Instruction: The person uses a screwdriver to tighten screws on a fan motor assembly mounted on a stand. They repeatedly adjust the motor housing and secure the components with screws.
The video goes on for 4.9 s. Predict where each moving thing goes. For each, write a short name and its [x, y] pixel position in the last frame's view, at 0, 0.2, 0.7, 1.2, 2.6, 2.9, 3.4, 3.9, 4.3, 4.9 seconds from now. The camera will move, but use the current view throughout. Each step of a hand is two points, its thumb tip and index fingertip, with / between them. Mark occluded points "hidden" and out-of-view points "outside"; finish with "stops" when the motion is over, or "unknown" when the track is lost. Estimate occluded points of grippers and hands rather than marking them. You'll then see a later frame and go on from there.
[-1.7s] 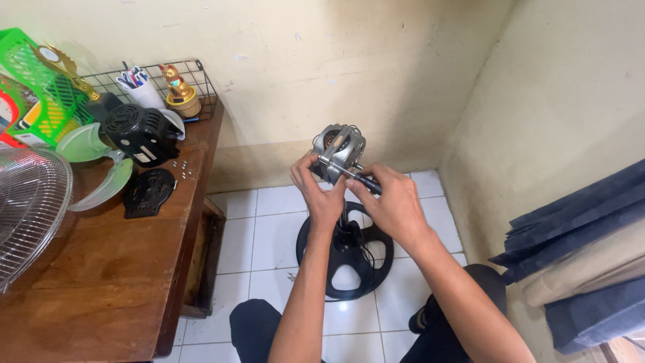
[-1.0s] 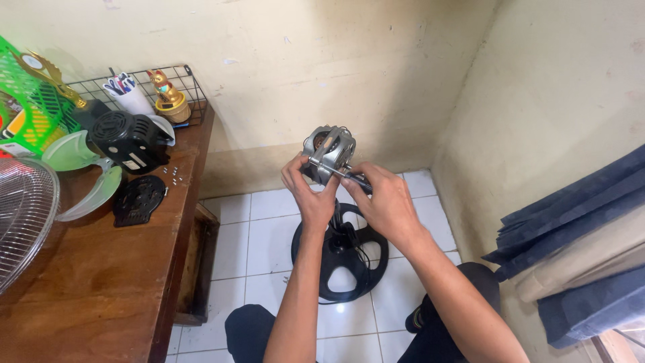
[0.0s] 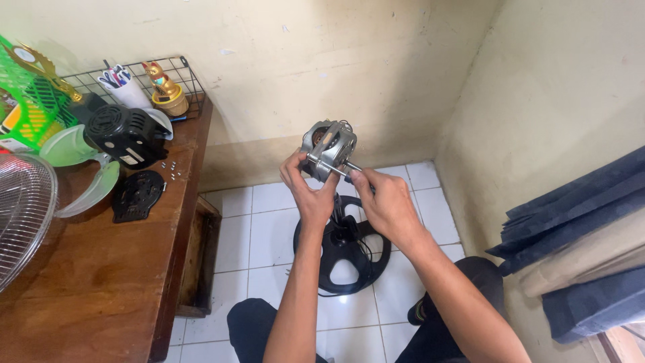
right hand: [354, 174]/[361, 183] [353, 177]/[356, 176] [346, 178]/[355, 174] [347, 185]/[355, 171] [352, 179]/[357, 178] [348, 186]/[354, 173] [355, 174]/[363, 187] [348, 187]/[352, 173] [351, 176]/[359, 182] [348, 188]/[352, 174]

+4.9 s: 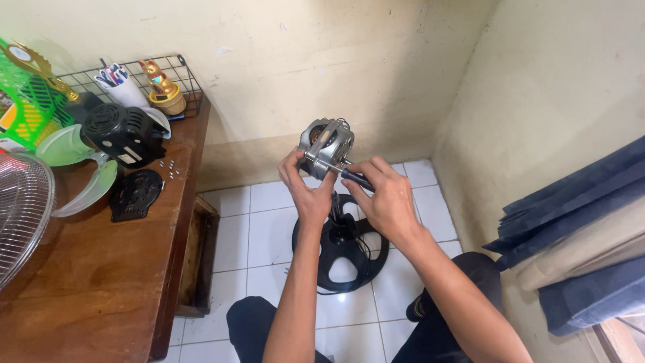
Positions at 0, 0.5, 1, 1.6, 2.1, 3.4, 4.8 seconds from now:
black-handled screwdriver: [347, 174] [344, 174] [346, 175] [345, 174] [354, 163] [356, 158] [380, 267]
left hand: [336, 168]/[303, 151] [337, 169]/[305, 152] [338, 168]/[304, 152] [337, 168]/[305, 149] [301, 147]/[305, 145] [307, 144]/[307, 145] [337, 270]/[343, 264]
right hand: [346, 183]/[350, 169] [346, 176]/[355, 175] [343, 182]/[351, 170] [349, 175]/[355, 175] [349, 170]/[355, 161] [354, 165]/[356, 152] [363, 279]/[362, 268]

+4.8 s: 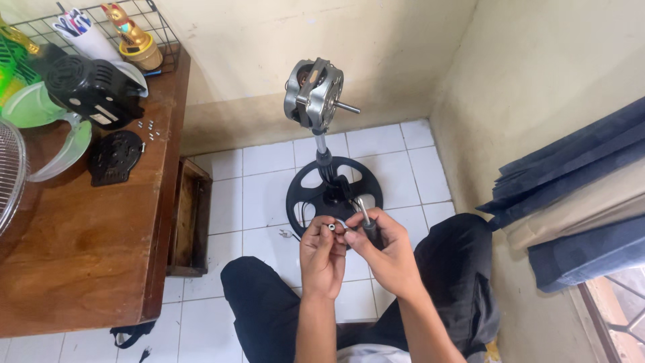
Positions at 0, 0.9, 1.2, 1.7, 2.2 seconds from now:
black-handled screwdriver: [370, 226] [383, 235] stops
small metal screw: [341, 224] [351, 232] stops
small metal nut: [331, 228] [345, 233] stops
left hand: [326, 230]/[332, 223] [351, 238]/[348, 230] [350, 241]/[347, 228] [346, 242]/[340, 230] [344, 245]/[340, 235]

